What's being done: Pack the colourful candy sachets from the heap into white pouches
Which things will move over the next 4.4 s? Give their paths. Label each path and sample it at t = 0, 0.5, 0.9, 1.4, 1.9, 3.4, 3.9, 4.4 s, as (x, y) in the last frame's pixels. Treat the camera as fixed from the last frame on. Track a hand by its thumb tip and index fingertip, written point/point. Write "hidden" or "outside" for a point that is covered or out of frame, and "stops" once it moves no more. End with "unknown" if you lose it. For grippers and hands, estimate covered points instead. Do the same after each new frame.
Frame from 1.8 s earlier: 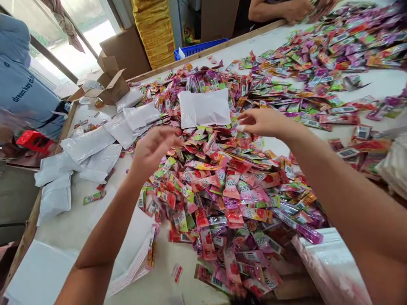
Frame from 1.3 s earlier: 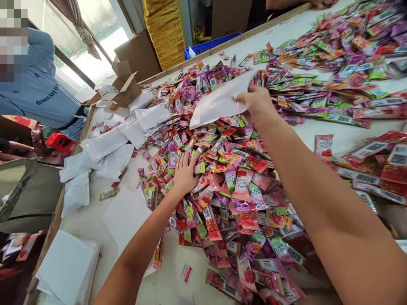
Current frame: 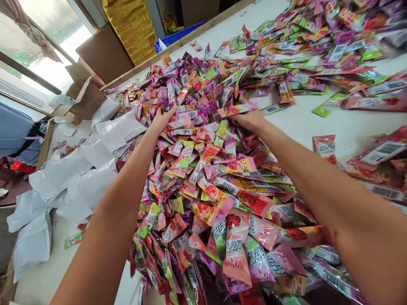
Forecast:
thin stack of empty white pouches: (129, 288) (129, 288) (129, 288) (129, 288) (129, 288) (129, 288) outside (99, 288)
bunch of colourful candy sachets: hidden (202, 151) hidden hidden outside outside outside hidden
orange candy sachet: (150, 298) (150, 298) (150, 298) (150, 298) (150, 298) (150, 298) (150, 298) (136, 264)

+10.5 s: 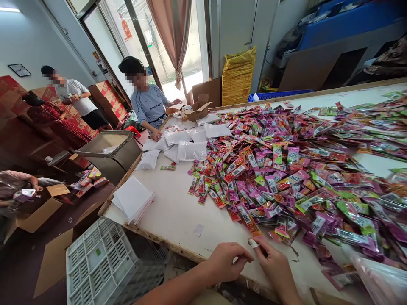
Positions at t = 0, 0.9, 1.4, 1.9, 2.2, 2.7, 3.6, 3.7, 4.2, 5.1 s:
left hand: (245, 261)/(255, 262) (237, 254)/(247, 254) (235, 251)/(243, 251) (231, 241)/(237, 244) (218, 228)/(224, 228) (203, 228)/(203, 226) (204, 193)/(201, 184) (204, 194)/(201, 185) (205, 193)/(201, 184) (218, 206)/(211, 188)
right hand: (253, 244)/(249, 239) (251, 243)/(248, 240) (252, 242)/(248, 240) (252, 240)/(247, 240) (253, 240)/(247, 239) (252, 241)/(246, 240) (257, 238)/(253, 229) (258, 238)/(253, 229) (260, 239)/(254, 230) (251, 223)/(251, 208)

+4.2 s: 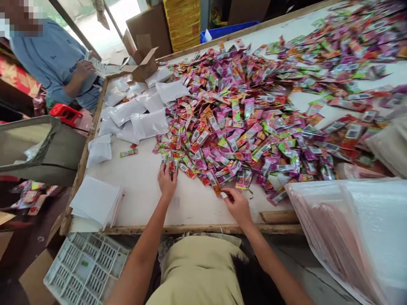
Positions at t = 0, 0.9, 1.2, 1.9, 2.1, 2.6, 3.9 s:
bunch of colourful candy sachets: (215, 152) (215, 152) (215, 152) (215, 152) (215, 152) (215, 152) (213, 168)
left hand: (172, 173)/(166, 164) (185, 191)/(174, 175) (191, 213)/(130, 231) unknown
right hand: (224, 196)/(218, 190) (215, 185)/(214, 173) (215, 184)/(213, 173) (215, 185)/(213, 175) (215, 185)/(213, 177) (214, 185)/(213, 177) (222, 177)/(217, 159)

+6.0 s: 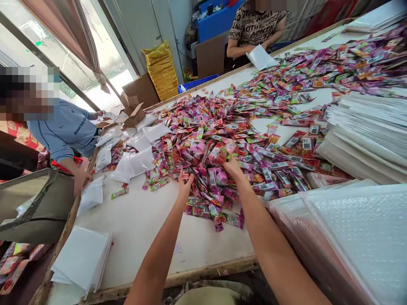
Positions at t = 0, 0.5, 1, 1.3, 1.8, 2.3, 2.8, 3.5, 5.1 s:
bunch of colourful candy sachets: (207, 174) (181, 169) (194, 196) (197, 178) (187, 191) (206, 182) (209, 203) (203, 199) (178, 219)
right hand: (218, 158)/(225, 152) (187, 167)/(184, 159) (208, 216)/(205, 193) (212, 182)/(209, 165) (209, 207)/(219, 185) (206, 189)/(210, 177) (229, 220)/(218, 199) (230, 211)/(224, 202) unknown

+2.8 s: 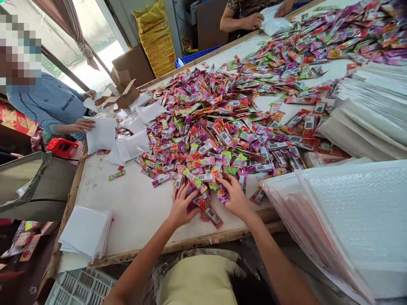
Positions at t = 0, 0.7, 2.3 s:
bunch of colourful candy sachets: (203, 182) (197, 180) (162, 192)
left hand: (199, 207)/(199, 193) (174, 184)/(174, 181) (170, 195)/(170, 192)

